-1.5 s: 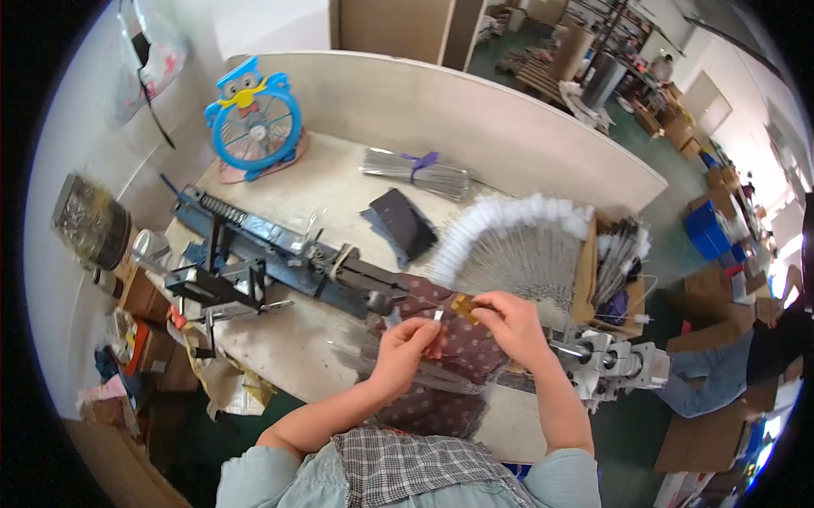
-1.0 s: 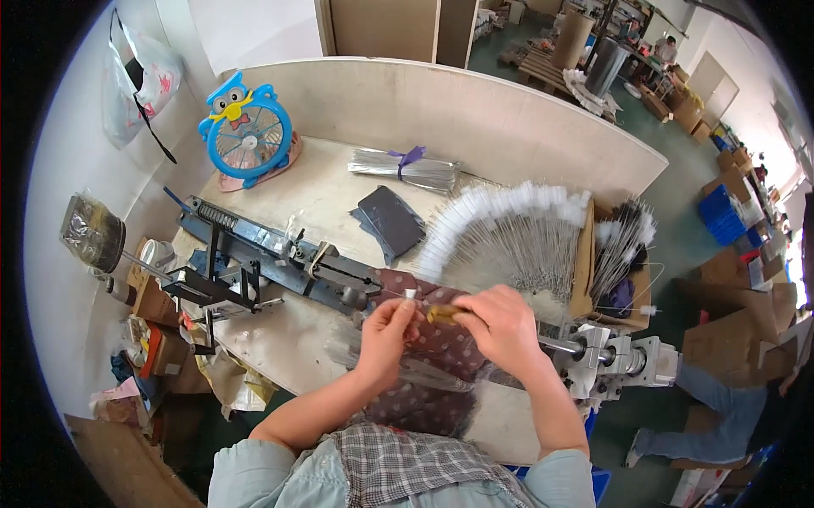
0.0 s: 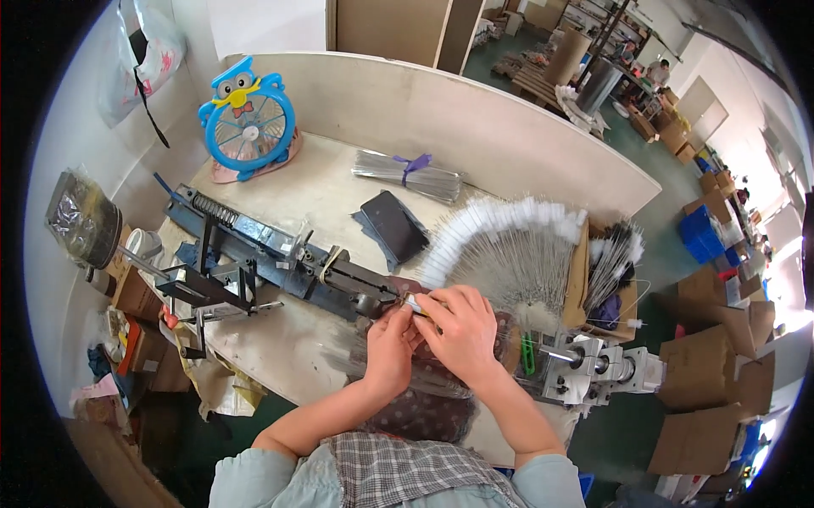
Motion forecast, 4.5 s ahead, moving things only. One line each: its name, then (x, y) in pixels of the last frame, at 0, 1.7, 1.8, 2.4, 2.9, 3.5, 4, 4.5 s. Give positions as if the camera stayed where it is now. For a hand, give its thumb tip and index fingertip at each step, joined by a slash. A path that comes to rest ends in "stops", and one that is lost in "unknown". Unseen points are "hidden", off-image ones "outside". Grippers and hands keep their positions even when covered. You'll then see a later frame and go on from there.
small yellow bristle clip: (410, 301) (411, 301) (412, 301) (413, 305) (422, 321) (412, 326) stops
white-wrapped clamp lever: hidden hidden hidden hidden (411, 335) (411, 335) (403, 342) (365, 310)
white-bristled wire brush: (415, 304) (414, 308) (415, 308) (414, 310) (430, 309) (430, 309) (430, 309) (439, 300)
thin folded metal wire: hidden hidden hidden hidden hidden hidden (449, 367) (441, 349)
left hand: (401, 306)/(415, 307) (401, 307)/(412, 304) (401, 307)/(411, 304) (393, 307)/(410, 307) (389, 324)/(402, 318) (163, 330)/(175, 330) (360, 335)/(366, 327) (344, 305)/(380, 314)
right hand: (422, 318)/(424, 299) (427, 319)/(429, 300) (426, 318)/(429, 299) (441, 328)/(443, 310) (463, 351)/(466, 336) (450, 382)/(453, 381) (501, 380)/(497, 369) (504, 342)/(494, 335)

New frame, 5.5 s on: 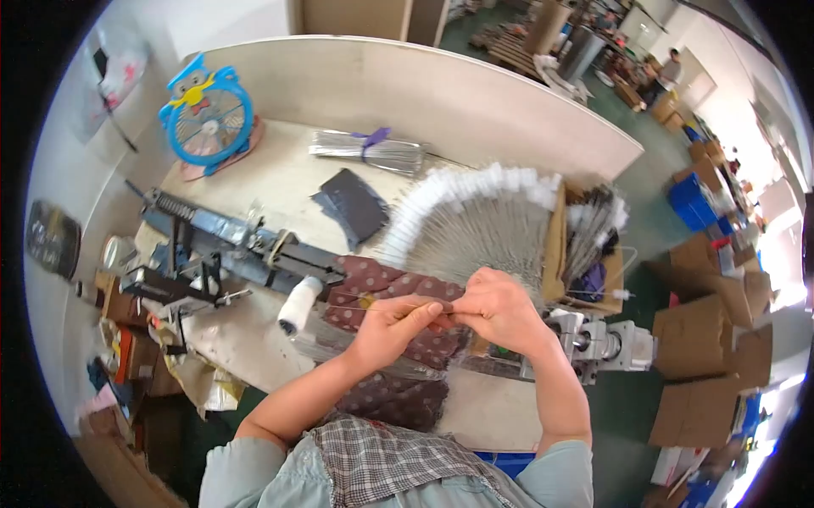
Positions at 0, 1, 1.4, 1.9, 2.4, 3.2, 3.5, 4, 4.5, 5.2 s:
small yellow bristle clip: (368, 302) (368, 302) (368, 302) (368, 302) (386, 320) (426, 296) (414, 303) (381, 291) (379, 288) (368, 281)
white-wrapped clamp lever: (299, 305) (359, 327) (349, 325) (337, 313) (337, 326) stops
white-bristled wire brush: hidden hidden hidden hidden hidden (403, 300) (370, 283) (366, 285) stops
thin folded metal wire: (448, 311) (423, 293) (431, 296) (432, 297) (433, 297) hidden hidden hidden hidden hidden
left hand: (433, 309)/(443, 309) (359, 307)/(356, 328) (356, 315)/(344, 327) (366, 325)/(356, 323) (234, 301)/(251, 305) (401, 299)/(409, 299) (380, 290)/(388, 292) (360, 289)/(378, 296) (350, 286)/(368, 284) (367, 289)/(375, 286)
right hand: (456, 321)/(457, 313) (361, 282)/(361, 278) (360, 283)/(361, 280) (377, 303)/(378, 291) (388, 328)/(396, 318) (439, 301)/(436, 289) (430, 305)/(427, 293) (390, 284)/(387, 280) (377, 294)/(380, 272) (389, 300)/(386, 282)

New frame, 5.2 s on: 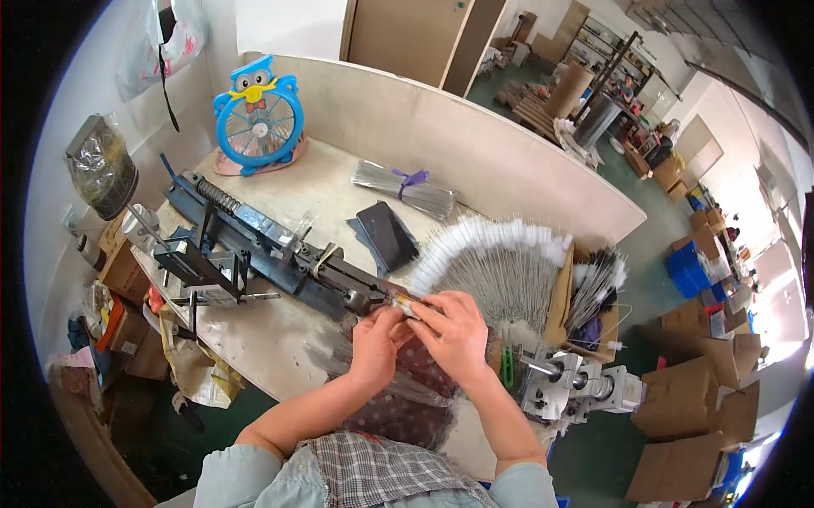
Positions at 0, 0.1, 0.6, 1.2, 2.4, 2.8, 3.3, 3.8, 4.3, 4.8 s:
small yellow bristle clip: (403, 302) (404, 302) (403, 304) (404, 303) (407, 316) (398, 324) stops
white-wrapped clamp lever: (371, 338) (371, 338) (371, 338) (371, 338) (371, 338) (371, 338) (371, 338) (378, 341) (341, 295) hidden
thin folded metal wire: hidden hidden hidden hidden hidden hidden hidden (414, 384) (415, 377) (505, 323)
left hand: (397, 311)/(403, 309) (396, 310)/(405, 307) (387, 308)/(402, 307) (400, 311)/(405, 308) (361, 301)/(399, 303) (326, 331)/(330, 320) (167, 311)/(176, 315) (383, 336)/(380, 328) (321, 305)/(353, 327) (487, 336)/(494, 329)
right hand: (417, 323)/(419, 306) (418, 322)/(419, 305) (410, 320)/(412, 300) (417, 322)/(424, 306) (437, 332)/(440, 321) (441, 381)/(443, 371) (447, 385)/(450, 384) (458, 395)/(455, 386) (484, 396)/(485, 387) (534, 389)/(536, 378)

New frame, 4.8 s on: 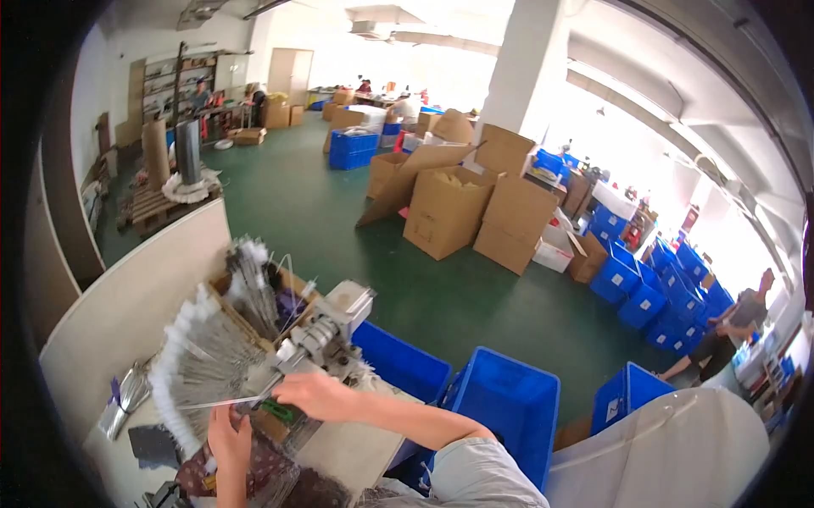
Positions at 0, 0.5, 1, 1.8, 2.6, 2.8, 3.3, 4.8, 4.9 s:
small yellow bristle clip: (213, 481) (213, 481) (213, 481) (213, 481) hidden hidden hidden (201, 443) (205, 440)
thin folded metal wire: (219, 404) (187, 396) (210, 385) (197, 464) hidden hidden hidden hidden hidden
left hand: (232, 419)/(228, 411) (223, 404)/(220, 401) (240, 466)/(231, 458) outside/(238, 504) (205, 505)/(212, 503) (217, 500)/outside unknown
right hand: (286, 403)/(277, 397) (254, 403)/(250, 396) (239, 399)/(236, 394) (200, 475)/(197, 469) (185, 488)/(184, 486) (179, 484)/(177, 478) (174, 482)/(180, 479) (212, 442)/(207, 438) (216, 440)/(213, 437)

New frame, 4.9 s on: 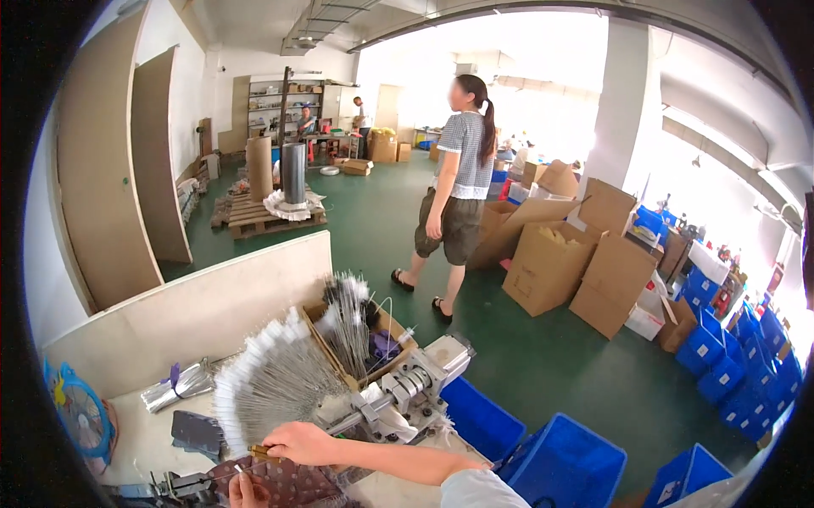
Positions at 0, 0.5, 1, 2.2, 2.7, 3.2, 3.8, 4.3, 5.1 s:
small yellow bristle clip: (261, 451) (275, 470) (218, 467) (214, 475) (218, 476) (218, 473) (217, 476) (215, 474) (249, 482)
white-bristled wire brush: (238, 469) (244, 464) (211, 472) (203, 480) (205, 480) (208, 480) (207, 482) (205, 479) (223, 472)
left hand: (250, 480)/(247, 473) (254, 470)/(259, 470) (235, 477)/(242, 476) (232, 482)/(237, 474) (236, 480)/(236, 476) (236, 478)/(239, 474) (235, 480)/(237, 477) (222, 483)/(233, 472) outside/(247, 499)
right hand: (273, 454)/(270, 449) (287, 469)/(278, 462) (236, 464)/(233, 461) (243, 478)/(230, 470) (249, 480)/(233, 469) (249, 475)/(236, 465) (247, 477)/(233, 469) (245, 476)/(231, 462) (312, 501)/(306, 494)

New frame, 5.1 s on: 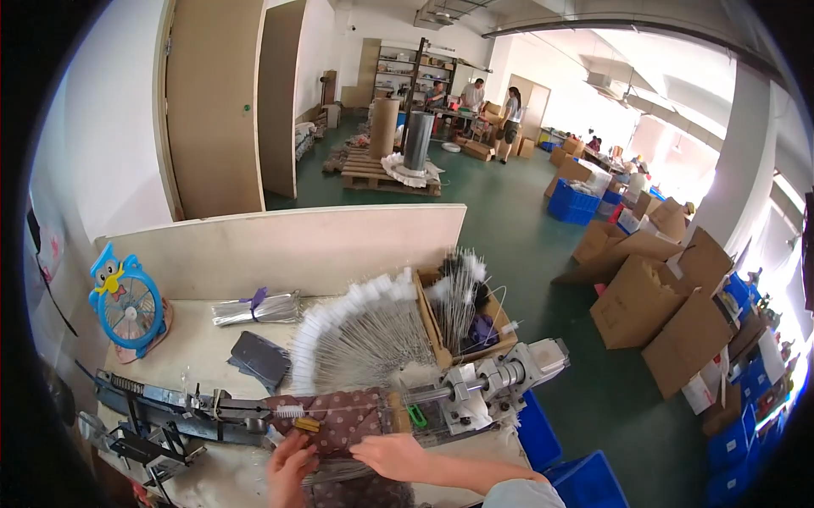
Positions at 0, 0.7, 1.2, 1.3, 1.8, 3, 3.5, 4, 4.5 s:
white-wrapped clamp lever: (275, 438) (275, 438) (296, 444) (262, 427) (228, 434) (228, 434) (228, 434) (228, 434) (284, 447)
white-bristled wire brush: (290, 410) (290, 410) (290, 410) (290, 410) (293, 433) hidden hidden hidden hidden
thin folded metal wire: hidden hidden (351, 459) (352, 458) (399, 352) (367, 393) (362, 408) (334, 408) (341, 409)
left hand: (296, 451)/(287, 436) (156, 495)/(157, 488) (311, 440)/(306, 439) (268, 428)/(281, 433) (341, 462)/(354, 462) (337, 388)/(359, 388) (335, 395)/(362, 405) (246, 448)/(265, 451) (299, 438)/(296, 453)
right hand: (359, 459)/(355, 450) (378, 461)/(381, 459) (392, 458)/(383, 452) (395, 459)/(386, 451) (464, 383)/(456, 372) (389, 395)/(390, 389) (388, 407)/(388, 401) (280, 417)/(281, 414) (285, 412)/(285, 408)

